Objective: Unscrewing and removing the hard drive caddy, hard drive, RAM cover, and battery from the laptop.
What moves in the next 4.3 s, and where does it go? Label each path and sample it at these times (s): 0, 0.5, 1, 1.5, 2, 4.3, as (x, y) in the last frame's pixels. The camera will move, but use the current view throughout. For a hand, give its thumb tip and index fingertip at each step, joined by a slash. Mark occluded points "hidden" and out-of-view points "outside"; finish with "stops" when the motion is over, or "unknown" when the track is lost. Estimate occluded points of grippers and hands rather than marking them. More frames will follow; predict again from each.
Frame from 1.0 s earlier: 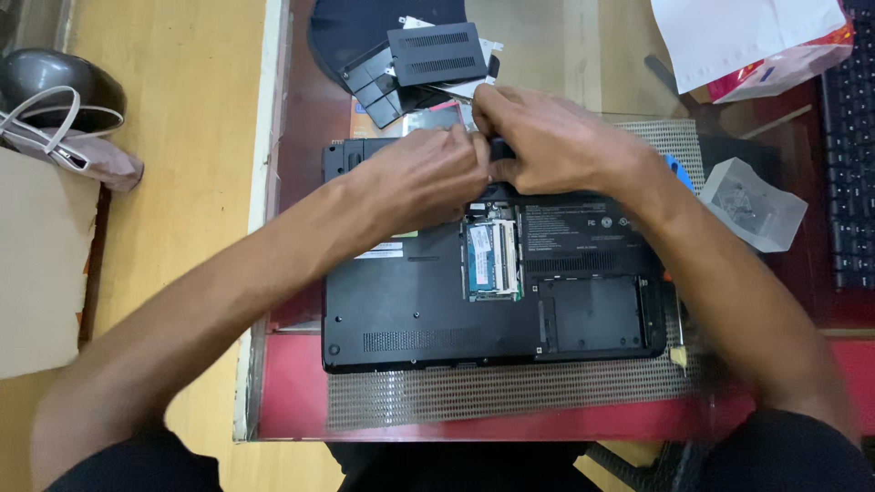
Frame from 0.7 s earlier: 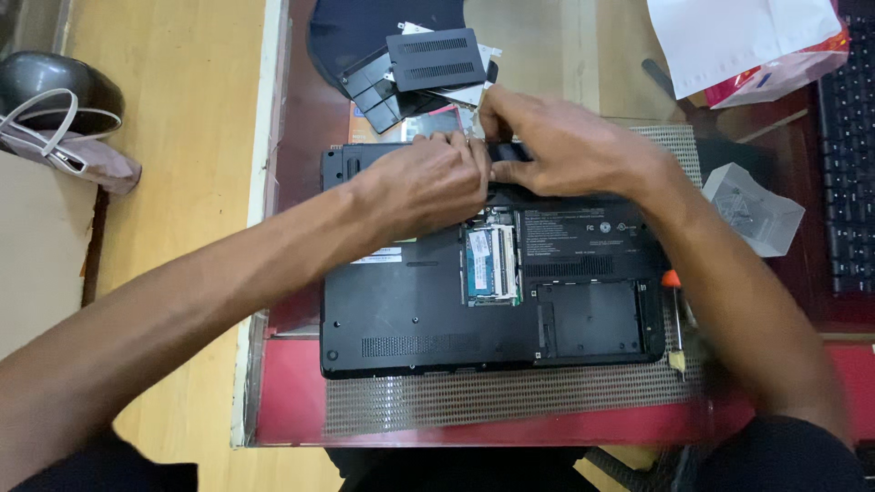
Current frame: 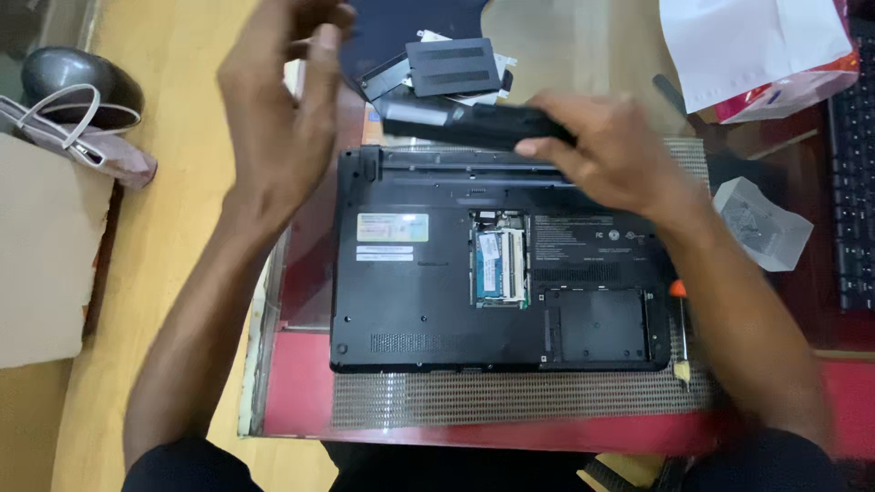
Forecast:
black laptop battery: (476, 126) (788, 178) outside (844, 377) (828, 365) outside
black laptop: (502, 260) (502, 260) (502, 260) (502, 260) (502, 260) (476, 273)
left hand: (323, 33)/(349, 16) (434, 185)/(437, 141) (435, 187)/(442, 170) (435, 188)/(440, 173) (483, 256)/(472, 199) (407, 418)/(390, 463)
right hand: (522, 154)/(529, 133) (751, 274)/(838, 161) (850, 426)/outside (822, 407)/outside (801, 392)/(859, 369) (415, 96)/(441, 116)

